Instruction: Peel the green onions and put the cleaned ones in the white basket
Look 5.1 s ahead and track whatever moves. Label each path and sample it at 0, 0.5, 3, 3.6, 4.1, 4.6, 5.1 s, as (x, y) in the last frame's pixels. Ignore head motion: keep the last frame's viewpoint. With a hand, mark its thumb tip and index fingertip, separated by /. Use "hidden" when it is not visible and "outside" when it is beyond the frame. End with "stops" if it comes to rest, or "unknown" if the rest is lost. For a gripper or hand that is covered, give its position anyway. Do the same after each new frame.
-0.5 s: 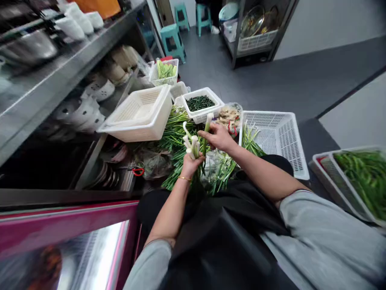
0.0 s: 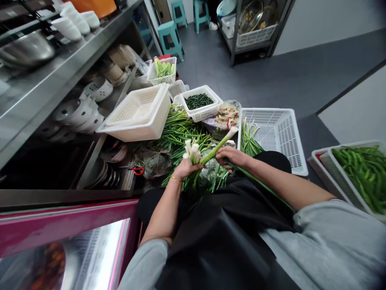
bunch of peeled green onions: (193, 163) (184, 162) (266, 102) (256, 140) (260, 141) stops
bunch of green onions: hidden hidden hidden (195, 145) (183, 140) (180, 157) (167, 186)
single green onion: hidden hidden hidden hidden hidden (182, 144) (166, 184)
left hand: (203, 167)/(200, 161) (191, 162)/(189, 160) (197, 90)/(202, 87) (202, 144)/(196, 135) (185, 138)/(185, 136) (183, 164)/(185, 159) (174, 190)/(174, 179)
right hand: (219, 156)/(226, 156) (210, 152)/(214, 148) (258, 104)/(257, 98) (249, 137)/(256, 135) unknown

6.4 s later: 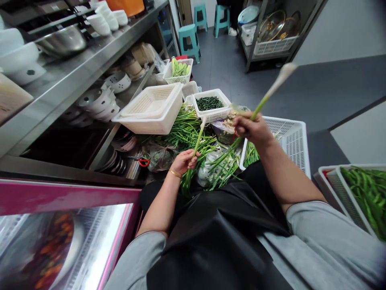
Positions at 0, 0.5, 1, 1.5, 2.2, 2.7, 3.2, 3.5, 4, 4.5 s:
bunch of green onions: (195, 153) (202, 153) (197, 152) (189, 148) (194, 155) (198, 156) (189, 160) (192, 160) (193, 155) (169, 151)
single green onion: (251, 119) (206, 136) (223, 134) (211, 131) hidden hidden hidden hidden hidden hidden
left hand: (194, 154)/(198, 155) (204, 152)/(206, 153) (199, 147)/(203, 152) (185, 135)/(190, 140) (201, 150)/(202, 153) (206, 157)/(203, 157) (198, 159)/(198, 161) (201, 159)/(202, 162) (201, 153)/(204, 157) (173, 144)/(175, 151)
right hand: (236, 118)/(232, 126) (200, 140)/(203, 141) (211, 135)/(214, 125) (205, 130)/(205, 133) (201, 145)/(203, 149) (205, 152)/(212, 156) (278, 95)/(267, 117) (211, 144)/(213, 144) (225, 124)/(225, 127) (214, 147)/(217, 148)

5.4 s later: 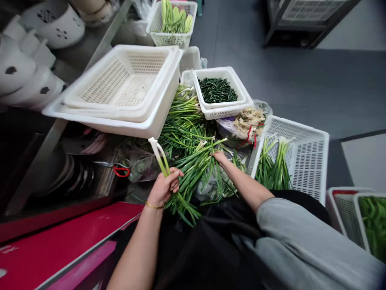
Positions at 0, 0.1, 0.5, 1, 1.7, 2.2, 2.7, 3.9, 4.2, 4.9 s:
bunch of green onions: (170, 179) (172, 183) (198, 189) (189, 226) (215, 238) (216, 239) (228, 248) (171, 186) (209, 189) (200, 211)
left hand: (179, 171)/(181, 176) (184, 174)/(187, 177) (214, 178)/(208, 180) (216, 232)/(209, 224) (240, 239)/(233, 222) (242, 244)/(233, 233) (252, 248)/(243, 234) (189, 179)/(190, 176) (225, 191)/(221, 180) (221, 218)/(216, 203)
right hand: (209, 153)/(209, 156) (212, 159)/(212, 162) (211, 197)/(212, 191) (380, 222)/(364, 221) (235, 222)/(236, 214) (293, 205)/(278, 195) (380, 242)/(325, 219) (219, 167)/(217, 168) (236, 200)/(228, 193) unknown

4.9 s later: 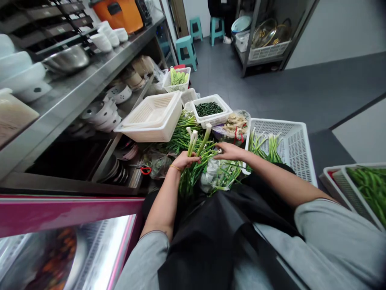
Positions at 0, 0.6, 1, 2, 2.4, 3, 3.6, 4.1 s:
bunch of green onions: (190, 158) (193, 161) (201, 157) (195, 165) (200, 163) (203, 161) (195, 161) (202, 164)
left hand: (200, 157)/(201, 157) (202, 158)/(200, 158) (209, 157)/(205, 158) (205, 159)/(207, 163) (210, 160)/(209, 164) (214, 163)/(207, 162) (204, 161)/(198, 161) (211, 165)/(205, 168)

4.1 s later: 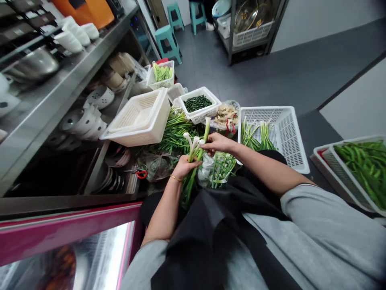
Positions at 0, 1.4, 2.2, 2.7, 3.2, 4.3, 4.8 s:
bunch of green onions: (193, 162) (186, 154) (165, 148) (168, 155) (185, 153) (189, 146) (189, 146)
left hand: (201, 162)/(197, 165) (194, 151)/(196, 152) (166, 141)/(170, 142) (175, 146)/(176, 144) (193, 150)/(192, 148) (196, 145)/(194, 144) (195, 148)/(195, 147)
right hand: (200, 147)/(204, 148) (183, 123)/(190, 125) (195, 142)/(198, 144) (193, 147)/(197, 147) (212, 153)/(214, 152) (202, 140)/(202, 139) (202, 143)/(202, 145)

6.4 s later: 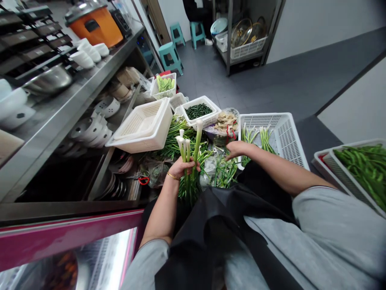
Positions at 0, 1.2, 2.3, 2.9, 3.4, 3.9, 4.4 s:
bunch of green onions: (189, 164) (187, 169) (166, 154) (166, 158) (184, 159) (191, 160) (181, 165)
left hand: (195, 163)/(198, 165) (192, 168)/(200, 169) (170, 153)/(173, 149) (172, 153)/(174, 153) (195, 160)/(193, 155) (200, 162)/(195, 160) (192, 164)/(189, 162)
right hand: (221, 151)/(225, 148) (220, 129)/(221, 133) (194, 142)/(195, 143) (199, 148)/(200, 147) (202, 151)/(205, 153) (206, 144)/(207, 139) (251, 109)/(241, 113)

